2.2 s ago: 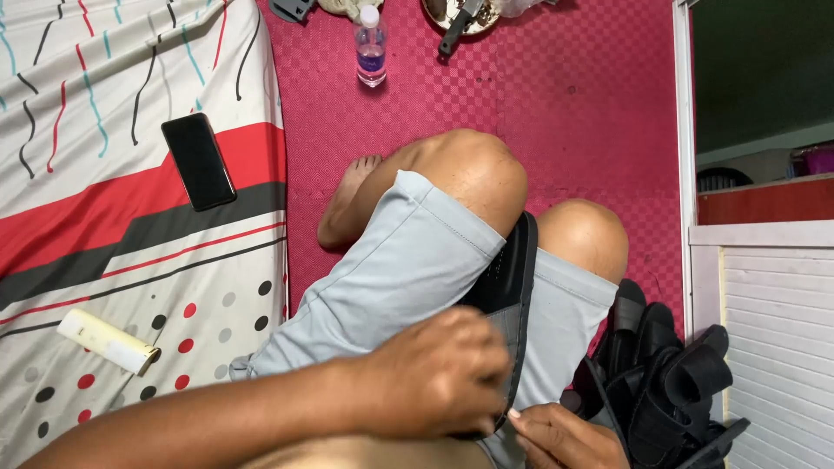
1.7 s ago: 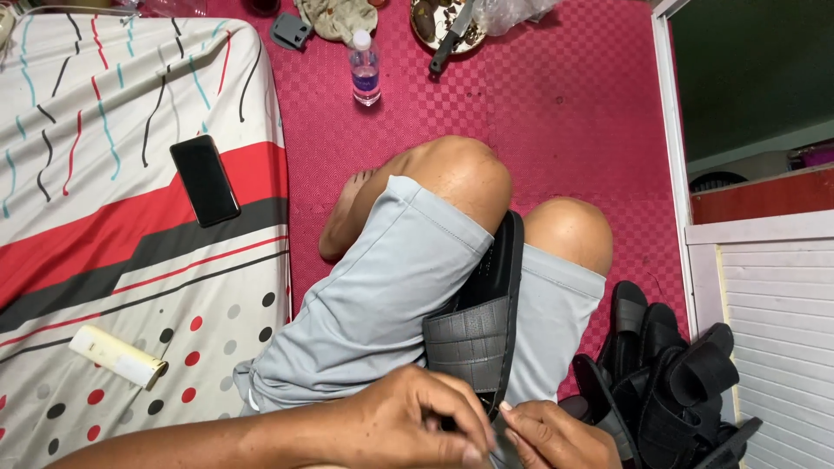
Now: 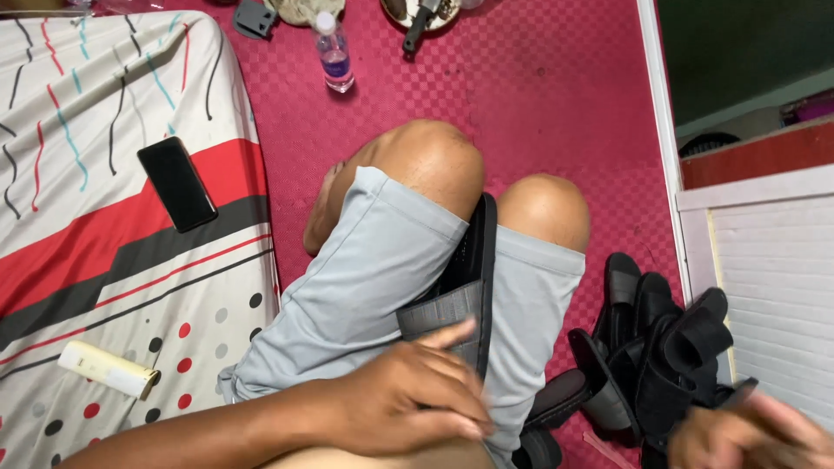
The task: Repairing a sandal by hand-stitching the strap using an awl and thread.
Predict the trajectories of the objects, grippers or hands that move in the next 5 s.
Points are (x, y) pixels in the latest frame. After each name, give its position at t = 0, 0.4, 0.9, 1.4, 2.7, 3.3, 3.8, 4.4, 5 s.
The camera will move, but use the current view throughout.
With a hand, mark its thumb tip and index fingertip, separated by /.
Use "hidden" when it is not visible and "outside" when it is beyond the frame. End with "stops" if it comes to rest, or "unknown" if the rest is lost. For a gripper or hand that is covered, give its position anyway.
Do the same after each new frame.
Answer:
black slide sandal with gray strap: (456, 317) (463, 316) (462, 316) (458, 319) (465, 318) (465, 317) (460, 315) (475, 320) (475, 319)
wooden-handled stitching awl: hidden (510, 416) (501, 408) (516, 407) (504, 400) (507, 399) (552, 414) (561, 425) (568, 439)
left hand: (475, 432)/(485, 435) (465, 424)/(478, 346) (465, 417)/(474, 344) (462, 413)/(470, 342) (468, 404)/(466, 385) (468, 402)/(456, 382) (469, 421)/(455, 394) (484, 434)/(509, 331) (470, 334)/(481, 282)
right hand: (763, 396)/outside (523, 437)/(495, 401) (520, 432)/(488, 395) (512, 417)/(485, 393) (501, 407)/(492, 389) (502, 405)/(492, 387) (574, 419)/(537, 391) (599, 409)/(541, 437) (592, 389)/(578, 411)

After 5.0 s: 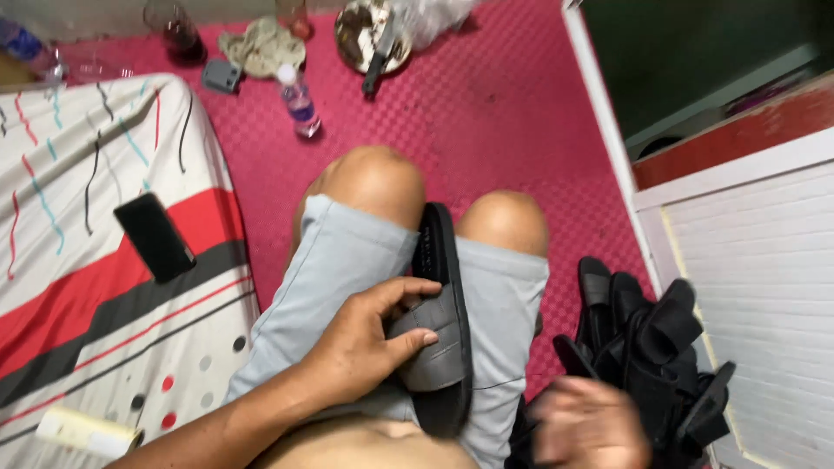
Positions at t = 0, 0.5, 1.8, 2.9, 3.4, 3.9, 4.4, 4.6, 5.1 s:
black slide sandal with gray strap: (437, 323) (488, 309) (427, 309) (425, 314) stops
wooden-handled stitching awl: (537, 427) (546, 438) (534, 402) (472, 386) (471, 392) (469, 390) (465, 393) (461, 390) (463, 383)
left hand: (433, 337)/(438, 289) (501, 325)/(529, 277) (459, 426)/(476, 384) (433, 408)/(428, 350) (433, 402)/(428, 349) (434, 401)/(429, 352) (430, 402)/(428, 352) (429, 407)/(428, 350) (399, 383)/(387, 399)
right hand: (562, 382)/(551, 404) (509, 416)/(540, 384) (499, 402)/(496, 391) (487, 405)/(453, 379) (499, 407)/(463, 384) (494, 401)/(461, 382) (496, 397)/(454, 386) (479, 393)/(451, 383) (468, 399)/(451, 383)

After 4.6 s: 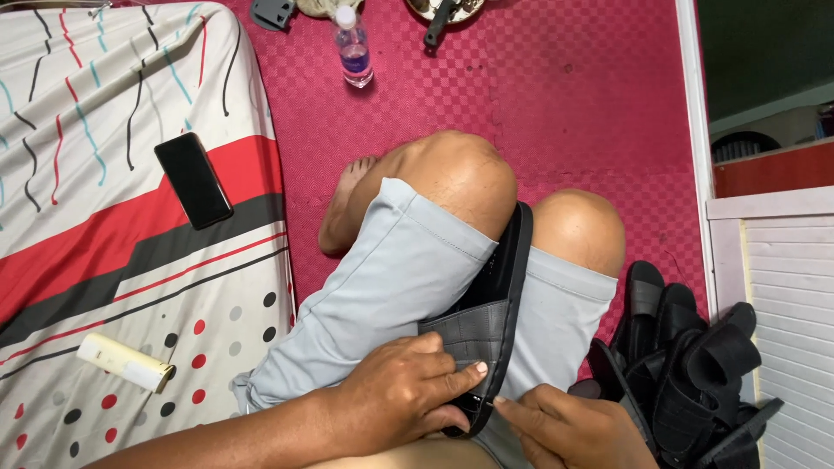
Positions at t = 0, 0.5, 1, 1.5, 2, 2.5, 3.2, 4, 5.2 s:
black slide sandal with gray strap: (485, 326) (482, 328) (471, 337) (481, 329) (481, 330) (482, 329) (491, 334) (502, 349) (391, 352)
wooden-handled stitching awl: (508, 410) (516, 410) (511, 417) (518, 416) (520, 419) (559, 419) (577, 450) (613, 425) (440, 394)
left hand: (473, 427)/(480, 366) (442, 394)/(427, 409) (468, 426)/(472, 422) (478, 431)/(466, 404) (477, 425)/(469, 404) (493, 444)/(496, 394) (488, 448)/(514, 352) (492, 420)/(524, 334) (348, 425)/(348, 377)
right hand: (528, 416)/(499, 402) (519, 428)/(503, 409) (511, 434)/(498, 411) (518, 424)/(507, 404) (520, 428)/(507, 406) (543, 416)/(540, 374) (534, 434)/(531, 449) (605, 405)/(606, 429) (428, 413)/(426, 318)

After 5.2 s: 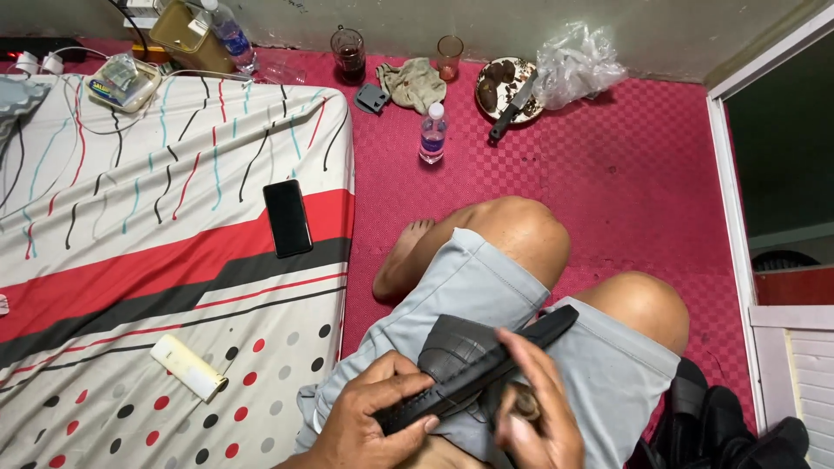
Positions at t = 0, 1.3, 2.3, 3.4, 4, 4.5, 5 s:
black slide sandal with gray strap: (476, 365) (474, 352) (477, 346) (462, 352) (486, 354) (468, 371) (465, 372)
wooden-handled stitching awl: (521, 401) (477, 396) (493, 391) (472, 387) (468, 413) (468, 417) (464, 420)
thin black thread: hidden hidden (486, 367) (486, 345) (471, 355) (403, 389) (393, 402)
left hand: (434, 422)/(438, 380) (435, 390)/(438, 366) (435, 387)/(440, 364) (428, 410)/(434, 371) (458, 415)/(447, 390) (382, 365)/(368, 327) (377, 395)/(372, 399)
right hand: (514, 412)/(509, 340) (494, 416)/(468, 381) (505, 414)/(470, 372) (475, 395)/(464, 369) (462, 422)/(449, 404) (464, 423)/(454, 390) (464, 419)/(452, 388)

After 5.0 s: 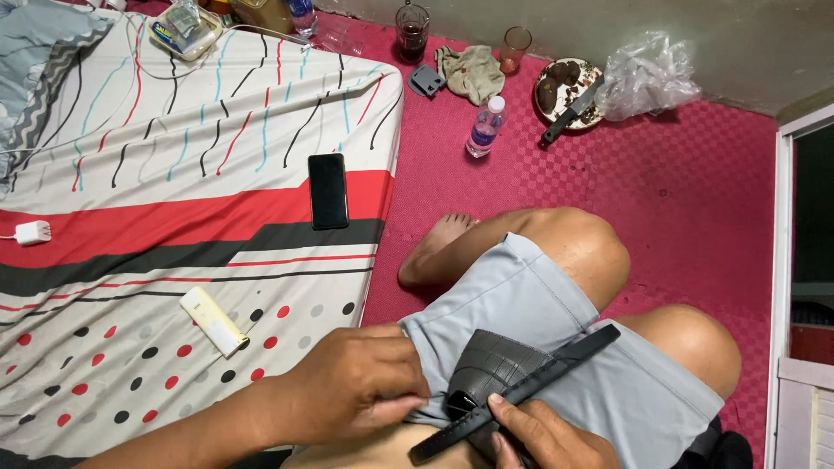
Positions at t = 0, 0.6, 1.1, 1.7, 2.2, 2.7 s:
black slide sandal with gray strap: (508, 384) (511, 382) (510, 381) (509, 384) (527, 373) (531, 384)
wooden-handled stitching awl: (503, 433) (502, 429) (515, 431) (516, 440) (538, 443) outside
thin black thread: (443, 406) (464, 398) (469, 400) (471, 406) (518, 427) (523, 451)
left hand: (428, 397)/(421, 399) (459, 403)/(464, 378) (459, 414)/(465, 403) (462, 411)/(463, 406) (481, 437)/(462, 395) (487, 447)/(484, 407)
right hand: (502, 432)/(495, 398) (500, 428)/(495, 396) (501, 435)/(517, 395) (532, 440)/(502, 413) outside/(541, 435) outside/(592, 420)

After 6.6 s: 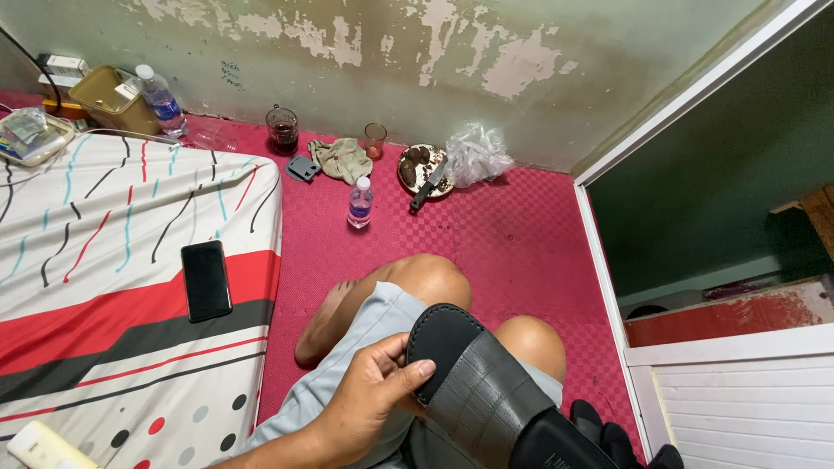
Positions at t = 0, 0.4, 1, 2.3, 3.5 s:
black slide sandal with gray strap: (506, 406) (558, 374) (487, 415) (476, 391) (464, 387)
wooden-handled stitching awl: hidden outside (558, 387) (509, 427) (506, 421)
thin black thread: hidden (525, 421) hidden (465, 393) (451, 388)
left hand: (431, 365)/(444, 355) (486, 405)/(509, 398) (329, 350)/(335, 347) (487, 394)/(529, 340) (478, 391)/(521, 337)

